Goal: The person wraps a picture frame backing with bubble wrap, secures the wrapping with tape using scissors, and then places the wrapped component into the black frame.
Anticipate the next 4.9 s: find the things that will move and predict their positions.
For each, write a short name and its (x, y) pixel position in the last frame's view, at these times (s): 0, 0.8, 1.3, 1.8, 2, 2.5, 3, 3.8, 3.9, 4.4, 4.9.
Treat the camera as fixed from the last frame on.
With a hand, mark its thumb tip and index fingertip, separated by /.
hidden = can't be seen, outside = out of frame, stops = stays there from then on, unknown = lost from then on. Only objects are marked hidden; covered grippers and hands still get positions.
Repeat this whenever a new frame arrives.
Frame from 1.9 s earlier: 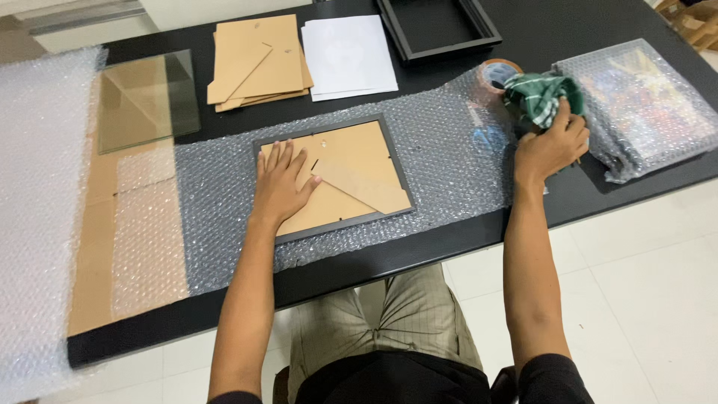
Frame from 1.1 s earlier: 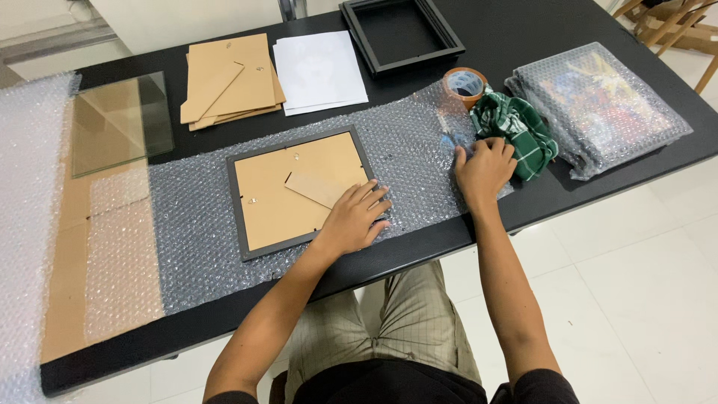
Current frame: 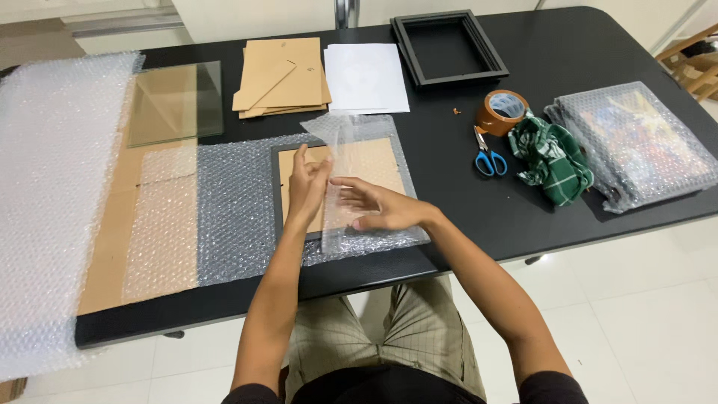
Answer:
left hand: (330, 159)/(305, 145) (293, 171)/(293, 165) (280, 164)/(267, 152) (290, 167)/(270, 153) (296, 174)/(272, 149) (341, 186)/(327, 158) (339, 185)/(305, 153) (248, 151)/(246, 130) (250, 153)/(243, 128) (282, 160)/(283, 140) (142, 232)/(116, 225)
right hand: (353, 228)/(328, 178) (342, 196)/(338, 176) (342, 194)/(337, 177) (343, 195)/(339, 177) (343, 195)/(338, 177) (341, 178)/(338, 152) (337, 182)/(343, 145) (332, 175)/(336, 142) (321, 169)/(318, 140) (288, 155)/(291, 157) (203, 245)/(211, 234)

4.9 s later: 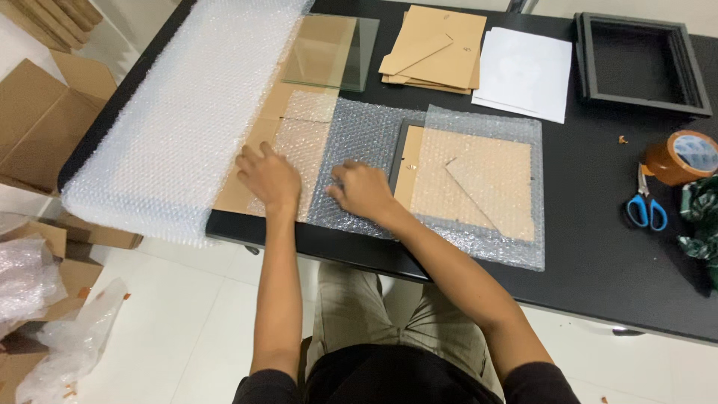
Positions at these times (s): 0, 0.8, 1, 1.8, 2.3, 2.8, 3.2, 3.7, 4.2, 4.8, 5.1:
clear bubble wrap strip: (395, 177) (442, 173) (461, 170) (474, 181) (475, 183) stops
blue-handled scissors: (644, 202) (644, 202) (644, 202) (644, 202) (644, 202) (644, 202) (644, 202) (649, 195) (616, 229) (608, 236) (612, 234)
small piece of brown tape: (646, 171) (646, 171) (646, 171) (646, 171) (646, 171) (646, 171) (646, 171) (646, 171) (629, 205) (614, 212) (619, 211)
left hand: (280, 160)/(264, 147) (455, 154)/(437, 98) (457, 143)/(457, 115) (444, 178)/(442, 155) (433, 158)/(431, 138) (451, 174)/(439, 145) (510, 184)/(507, 160) (556, 185)/(560, 168) (616, 224)/(607, 203) (627, 248)/(616, 226) (623, 246)/(615, 225)
right hand: (329, 190)/(337, 183) (440, 116)/(436, 114) (500, 145)/(497, 138) (547, 180)/(545, 177) (527, 186)/(543, 164) (532, 174)/(534, 170) (526, 186)/(538, 170) (631, 202)/(647, 198) (628, 244)/(632, 251) (641, 220)/(646, 213) (645, 216)/(641, 216)

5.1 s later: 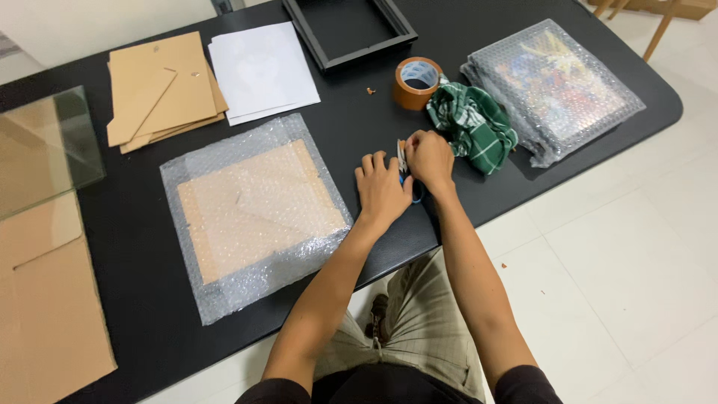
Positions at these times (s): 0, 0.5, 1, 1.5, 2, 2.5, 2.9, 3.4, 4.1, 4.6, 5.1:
blue-handled scissors: (405, 168) (394, 159) (393, 159) (385, 173) stops
small piece of brown tape: (404, 144) (402, 138) (420, 118) (318, 142) (319, 142) (309, 162) (305, 170) stops
left hand: (408, 180)/(394, 167) (395, 177)/(387, 166) (395, 178)/(389, 165) (266, 201)/(252, 178) (277, 203)/(264, 178) (305, 195)/(293, 167) (307, 196)/(292, 168) (307, 196)/(300, 167) (305, 195)/(299, 175) (303, 194)/(300, 175) (379, 176)/(371, 156)
right hand: (410, 146)/(409, 146) (410, 140)/(408, 136) (427, 126)/(422, 128) (317, 174)/(324, 150) (326, 174)/(326, 150) (315, 159)/(314, 159) (307, 158)/(306, 164) (310, 162)/(309, 166) (305, 157)/(306, 149) (323, 148)/(316, 142) (403, 117)/(407, 99)

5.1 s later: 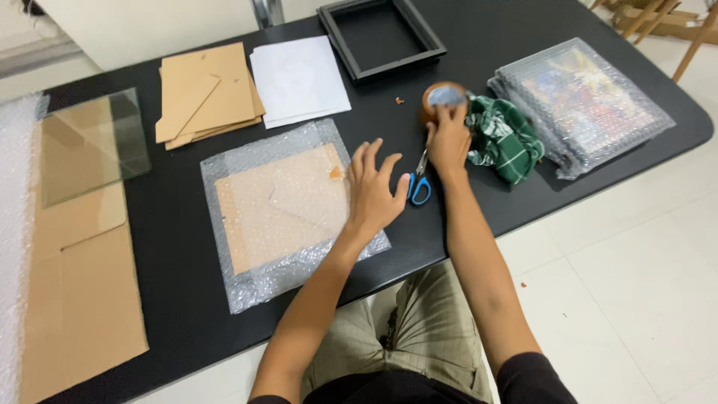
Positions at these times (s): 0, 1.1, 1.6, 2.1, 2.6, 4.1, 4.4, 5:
brown packing tape roll: (444, 104) (394, 142) (397, 143) (396, 143) (395, 144) (393, 156) (393, 155) (398, 158)
left hand: (406, 178)/(399, 159) (397, 159)/(392, 127) (400, 165)/(397, 131) (399, 164)/(395, 133) (400, 163)/(396, 131) (395, 150)/(391, 149) (399, 152)/(395, 139) (402, 149)/(402, 146)
right hand: (429, 125)/(434, 108) (408, 153)/(410, 133) (411, 150)/(412, 148) (411, 151)/(408, 148) (409, 152)/(406, 146) (404, 153)/(405, 154) (405, 150)/(405, 152) (413, 148)/(411, 148)

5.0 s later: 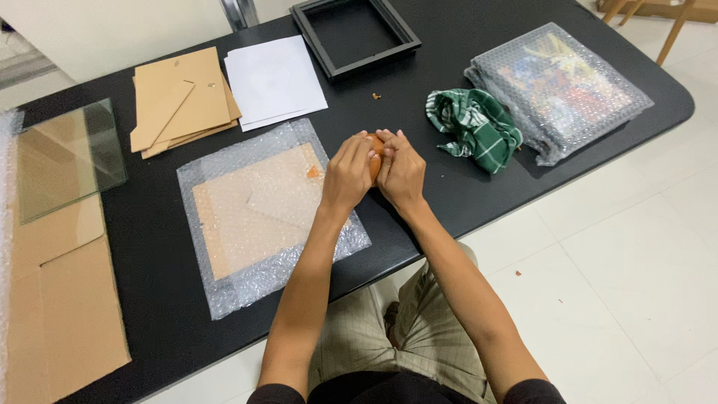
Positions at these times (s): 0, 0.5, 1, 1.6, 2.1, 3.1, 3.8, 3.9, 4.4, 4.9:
blue-handled scissors: hidden (404, 174) (447, 157) (417, 163) (414, 159) (415, 160) (412, 158) (412, 158) (414, 157) (425, 153)
brown packing tape roll: (374, 157) (376, 160) (379, 165) stops
short strip of brown tape: hidden hidden hidden hidden hidden hidden hidden hidden (394, 144) (364, 126)
left hand: (374, 148)/(374, 144) (377, 163)/(374, 151) (381, 182)/(378, 157) (379, 190)/(378, 162) (379, 190)/(379, 165) (380, 190)/(385, 156) (380, 187)/(383, 149) (390, 183)/(384, 145) (392, 152)/(390, 144) (371, 139)/(362, 128)
right hand: (384, 146)/(384, 146) (403, 190)/(418, 183) (456, 175)/(459, 158) (432, 177)/(431, 150) (435, 166)/(427, 143) (430, 176)/(427, 143) (429, 169)/(424, 144) (427, 169)/(424, 144) (425, 169)/(424, 143) (435, 168)/(433, 146)

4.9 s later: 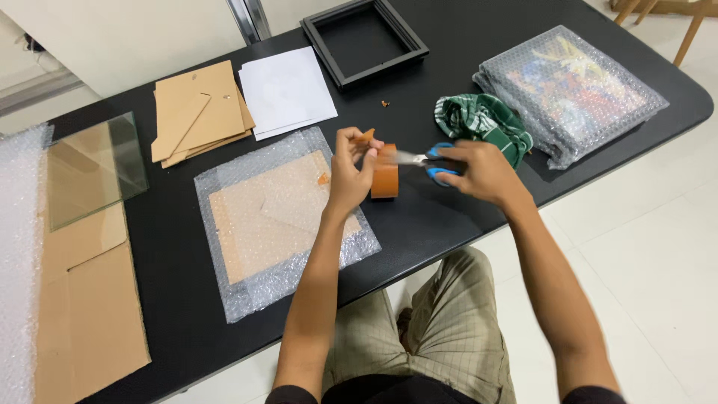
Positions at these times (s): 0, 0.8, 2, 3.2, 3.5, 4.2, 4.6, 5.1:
blue-handled scissors: (427, 160) (430, 171) (430, 171) (430, 171) (430, 171) (430, 171) (435, 175) (437, 190)
brown packing tape roll: (384, 173) (378, 167) (376, 150) stops
short strip of brown tape: (367, 136) (339, 126) (323, 138) (336, 138) (338, 140) (343, 153) (359, 158) (367, 162)
tiny crumpled tape scrap: (385, 103) (385, 103) (385, 103) (395, 105) (396, 112) (394, 88) (379, 79) (379, 79)
left hand: (374, 148)/(364, 138) (365, 161)/(338, 126) (343, 168)/(319, 140) (354, 164)/(334, 140) (355, 167)/(335, 143) (341, 163)/(341, 155) (355, 169)/(355, 159) (360, 172)/(348, 153)
right hand: (438, 175)/(435, 154) (378, 176)/(381, 162) (398, 111)/(396, 111) (392, 107)/(396, 105) (401, 110)/(394, 108) (405, 119)/(408, 93) (445, 183)/(447, 167) (441, 213)/(436, 194)

